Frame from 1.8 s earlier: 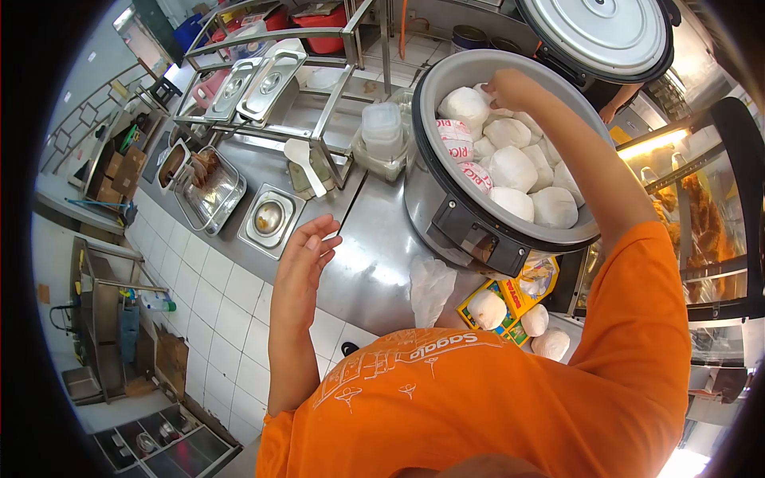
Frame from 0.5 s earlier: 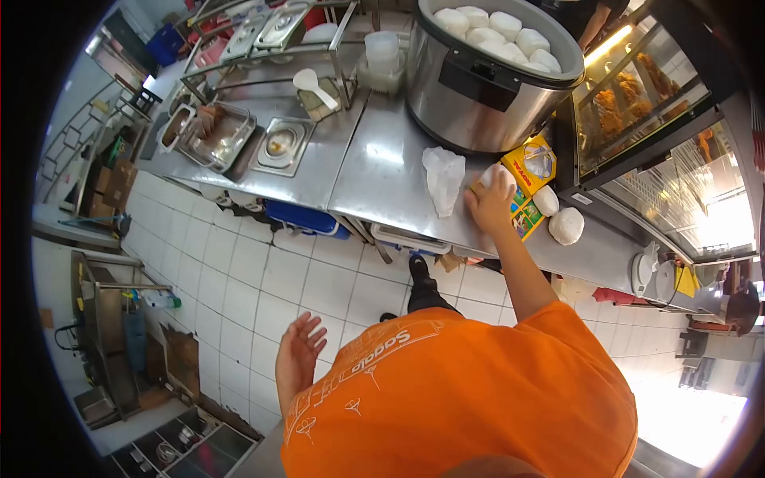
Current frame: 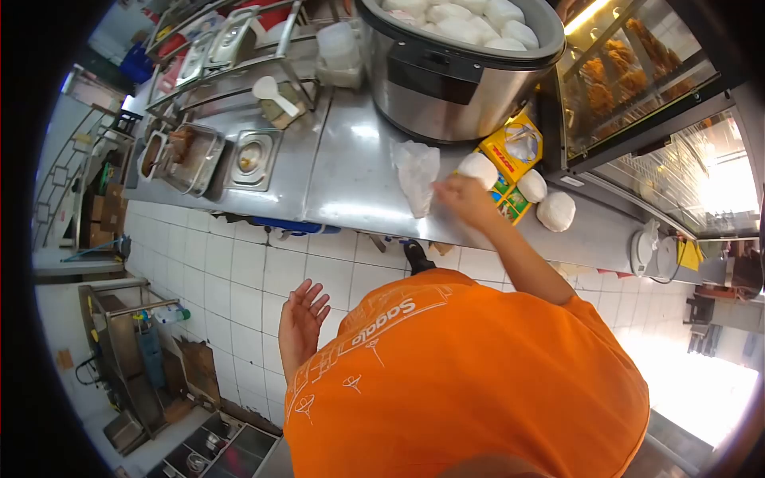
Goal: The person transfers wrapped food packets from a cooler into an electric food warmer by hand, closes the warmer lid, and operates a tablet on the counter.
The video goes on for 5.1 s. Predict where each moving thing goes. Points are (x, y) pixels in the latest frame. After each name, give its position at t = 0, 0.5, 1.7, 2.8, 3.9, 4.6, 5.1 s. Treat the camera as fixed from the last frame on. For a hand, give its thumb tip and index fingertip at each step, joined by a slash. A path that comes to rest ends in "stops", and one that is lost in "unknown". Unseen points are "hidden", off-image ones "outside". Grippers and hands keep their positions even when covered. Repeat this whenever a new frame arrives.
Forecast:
plain white wrapped packet: hidden hidden hidden (384, 271) (368, 258) (376, 261) (351, 293)
plain white wrapped packet: hidden hidden hidden hidden (371, 251) (379, 270) (355, 306)
left hand: (292, 294)/(311, 282) (373, 364)/(378, 366) (423, 323)/(405, 323) (386, 271)/(383, 269) (369, 258)/(370, 257) (378, 271)/(379, 265) (351, 310)/(353, 301)
right hand: (441, 191)/(440, 191) (404, 276)/(405, 270) (427, 188)/(416, 185) (414, 164)/(414, 155) (377, 259)/(364, 243) (419, 169)/(414, 170) (403, 202)/(412, 191)

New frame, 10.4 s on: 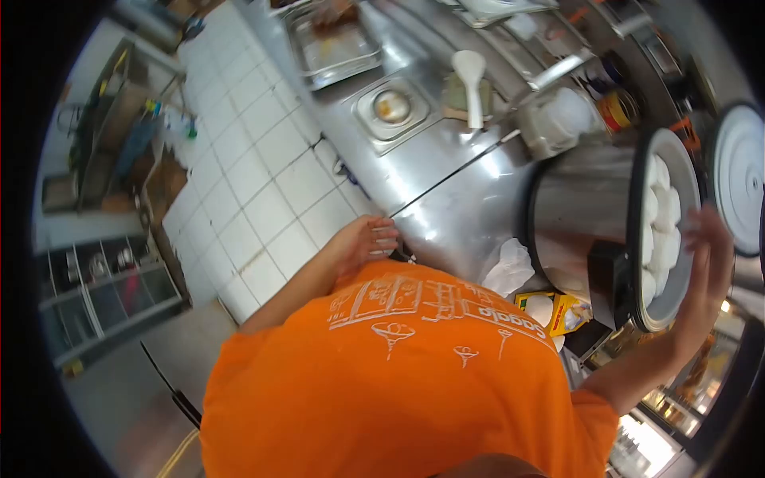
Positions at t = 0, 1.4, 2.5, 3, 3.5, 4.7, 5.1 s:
blue cooler with white lid: hidden (357, 148) (383, 152) stops
left hand: (377, 218)/(393, 226) (259, 301)/(267, 304) (260, 293)/(268, 299) (269, 266)/(275, 271) (271, 249)/(277, 254) (275, 162)/(281, 168) (275, 170)/(281, 175)
right hand: (702, 242)/(702, 213) (324, 139)/(331, 134) (407, 159)/(415, 160) (414, 140)/(428, 132) (434, 132)/(449, 136) (320, 108)/(318, 112) (391, 119)/(399, 120)

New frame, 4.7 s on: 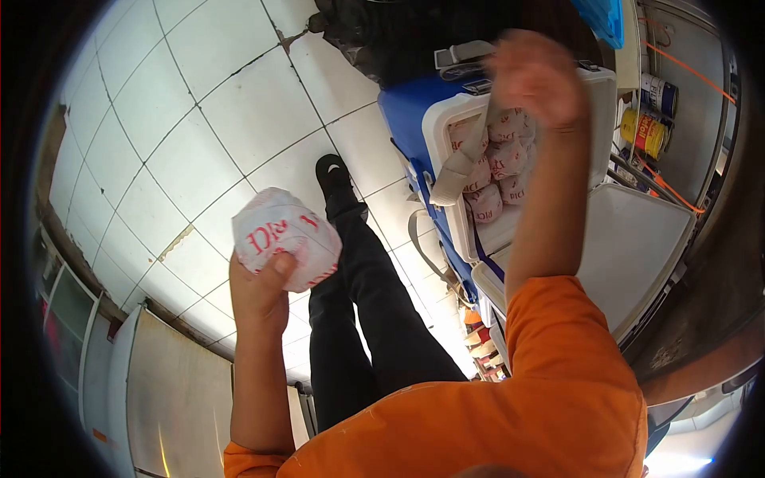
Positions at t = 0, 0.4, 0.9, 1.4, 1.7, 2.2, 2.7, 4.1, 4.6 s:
red-printed rice packet: (287, 239) (288, 266) (317, 232) (311, 205) (283, 253) (289, 197) (282, 229) (282, 242) (270, 257)
red-printed rice packet: hidden (507, 122) (500, 127) (424, 151) (268, 197) (316, 239) (302, 261) (301, 273) (290, 284)
red-printed rice packet: hidden hidden hidden hidden hidden hidden (508, 153) (516, 180) (508, 180)
left hand: (280, 257)/(272, 211) (287, 281)/(278, 237) (315, 237)/(318, 200) (305, 205)/(290, 161) (198, 221)/(235, 170) (313, 272)/(270, 169) (289, 285)/(266, 206) (290, 300)/(268, 218) (278, 311)/(254, 232)
right hand: (531, 69)/(503, 70) (533, 98)/(532, 95) (492, 125)/(498, 104) (423, 165)/(384, 125) (238, 250)/(273, 189) (375, 44)/(370, 74) (484, 148)/(516, 129) (518, 172)/(516, 176) (517, 169)/(502, 167)

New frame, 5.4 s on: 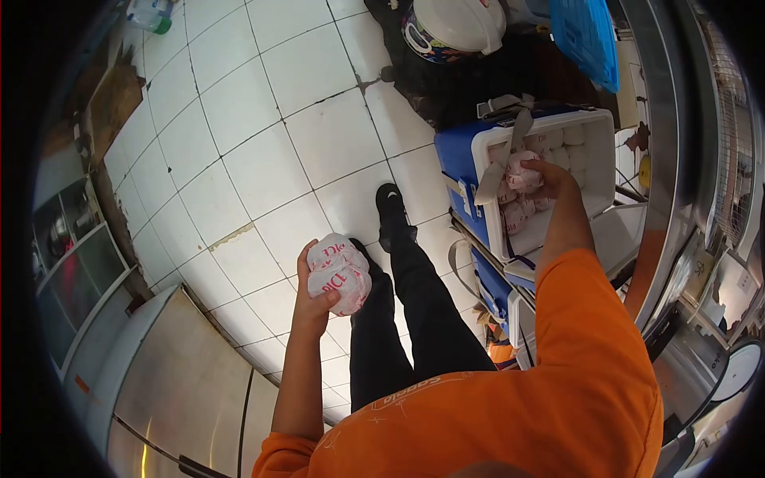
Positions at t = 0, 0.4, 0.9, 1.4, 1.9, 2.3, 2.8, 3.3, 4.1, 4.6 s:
red-printed rice packet: (335, 256) (349, 274) outside (604, 457) (636, 437) (653, 426) (654, 425) (665, 459) (674, 448) (672, 444)
red-printed rice packet: (339, 286) (352, 307) outside (591, 473) (629, 448) (648, 436) (647, 437) (680, 452) (703, 396) (702, 396)
red-printed rice packet: (524, 171) (546, 162) (538, 463) (633, 395) (645, 414) (696, 435) (685, 410) stops
red-printed rice packet: hidden hidden (515, 454) (620, 390) (641, 411) (655, 425) (655, 425) hidden hidden hidden
left hand: (339, 294)/(316, 241) (350, 325)/(327, 255) outside/(337, 474) outside/(609, 450) (645, 461)/(643, 428) (662, 448)/(662, 416) (662, 451)/(661, 415) (680, 458)/(686, 431) (679, 457)/(682, 430) (677, 450)/(682, 428)
right hand: (524, 161)/(523, 163) (570, 162)/(550, 150) (546, 469)/(532, 446) (635, 398)/(649, 382) (633, 427)/(650, 407) (687, 445)/(707, 425) (677, 420)/(686, 408) (661, 468)/(681, 460) (701, 406)/(709, 382) (696, 406)/(710, 381)

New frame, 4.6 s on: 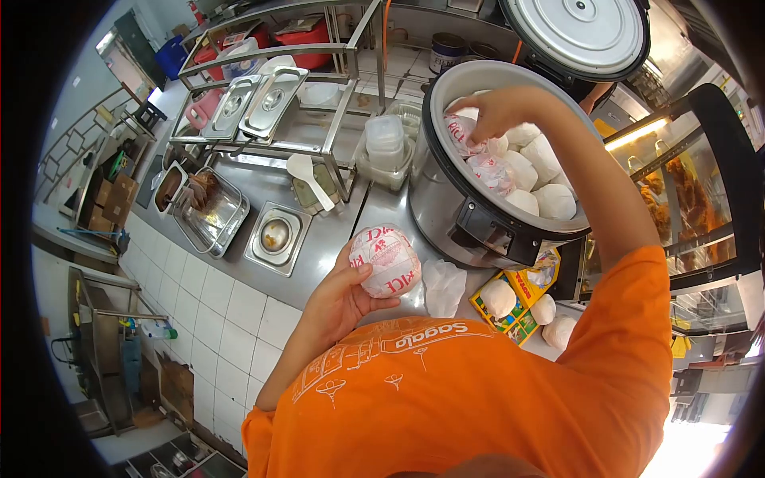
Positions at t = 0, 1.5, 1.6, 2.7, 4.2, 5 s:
red-printed rice packet: (384, 262) (478, 154) (462, 172) (428, 266) (519, 157) (526, 176)
left hand: (366, 261)/(376, 234) (448, 256)/(434, 181) (452, 253)/(420, 171) (414, 269)/(422, 240) (370, 276)/(384, 256) (403, 289)/(385, 258)
right hand: (474, 148)/(452, 116) (490, 137)/(477, 114) (483, 161)/(471, 132) (485, 247)/(469, 221) (525, 136)/(515, 143) (509, 189)/(497, 162)

